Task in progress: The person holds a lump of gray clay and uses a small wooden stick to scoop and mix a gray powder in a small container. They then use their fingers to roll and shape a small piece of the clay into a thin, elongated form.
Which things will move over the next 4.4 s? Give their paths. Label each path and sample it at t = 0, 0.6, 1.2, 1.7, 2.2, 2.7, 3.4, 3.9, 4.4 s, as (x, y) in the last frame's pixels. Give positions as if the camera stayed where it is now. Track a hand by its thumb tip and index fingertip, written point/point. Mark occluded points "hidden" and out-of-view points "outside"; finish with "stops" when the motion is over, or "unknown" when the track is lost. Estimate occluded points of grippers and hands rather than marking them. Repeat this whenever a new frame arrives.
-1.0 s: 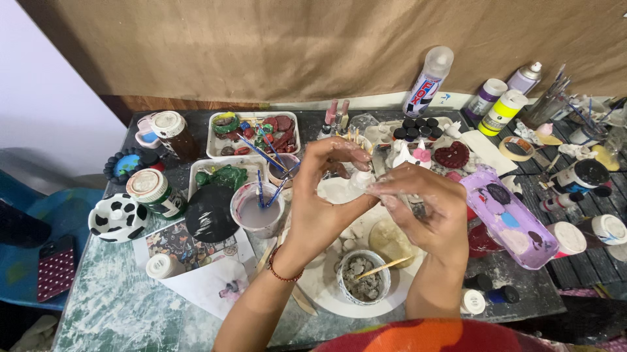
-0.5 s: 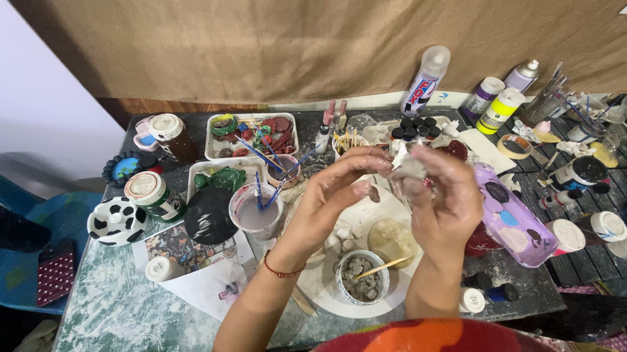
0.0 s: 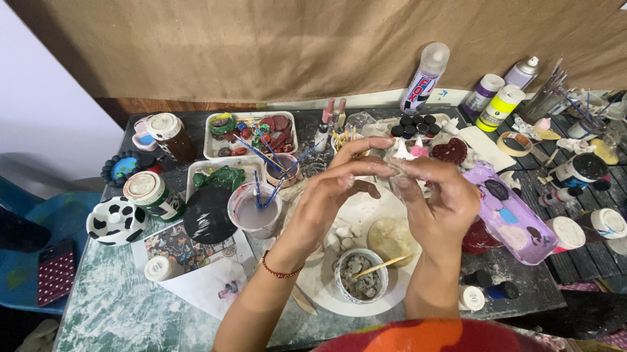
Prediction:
small lump of gray clay: (396, 172) (384, 173) (372, 175) (374, 167) (379, 165) (349, 175) (352, 178) (355, 181) (362, 189)
left hand: (345, 182)/(387, 179) (378, 183)/(391, 172) (366, 181)/(371, 173) (316, 147)/(366, 158) (347, 162)/(377, 154) (359, 181)/(353, 161) (342, 173)/(371, 167) (358, 175)/(372, 180) (352, 182)/(368, 197)
right hand: (398, 175)/(410, 165) (375, 178)/(385, 166) (366, 188)/(372, 154) (385, 175)/(390, 165) (390, 168)/(383, 146) (361, 200)/(345, 153) (348, 204)/(349, 153) (354, 209)/(356, 157) (355, 206)/(359, 162)

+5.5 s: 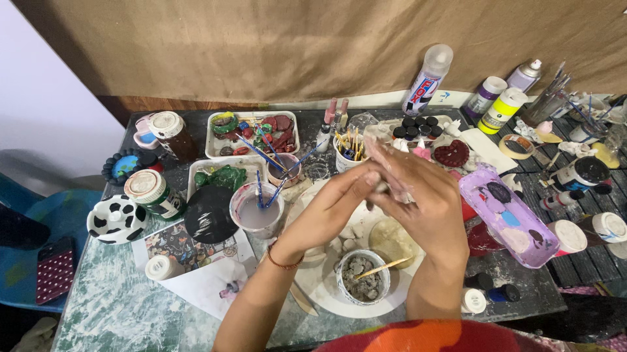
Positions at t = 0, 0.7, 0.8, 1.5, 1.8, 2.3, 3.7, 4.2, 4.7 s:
small lump of gray clay: (379, 184) (385, 182) (386, 180) (365, 160) (369, 163) (381, 172) (424, 187) (449, 185) (442, 173)
left hand: (369, 183)/(389, 183) (378, 188)/(393, 174) (379, 182)/(394, 170) (356, 158)/(369, 153) (362, 161)/(383, 153) (366, 172)/(404, 169) (334, 144)/(400, 136) (336, 147)/(408, 141) (361, 160)/(400, 143)
right hand: (368, 196)/(379, 150) (382, 189)/(388, 164) (381, 185)/(394, 156) (376, 185)/(388, 150) (372, 176)/(387, 142) (384, 179)/(396, 158) (440, 169)/(429, 169) (449, 177)/(437, 178) (447, 164)/(431, 169)

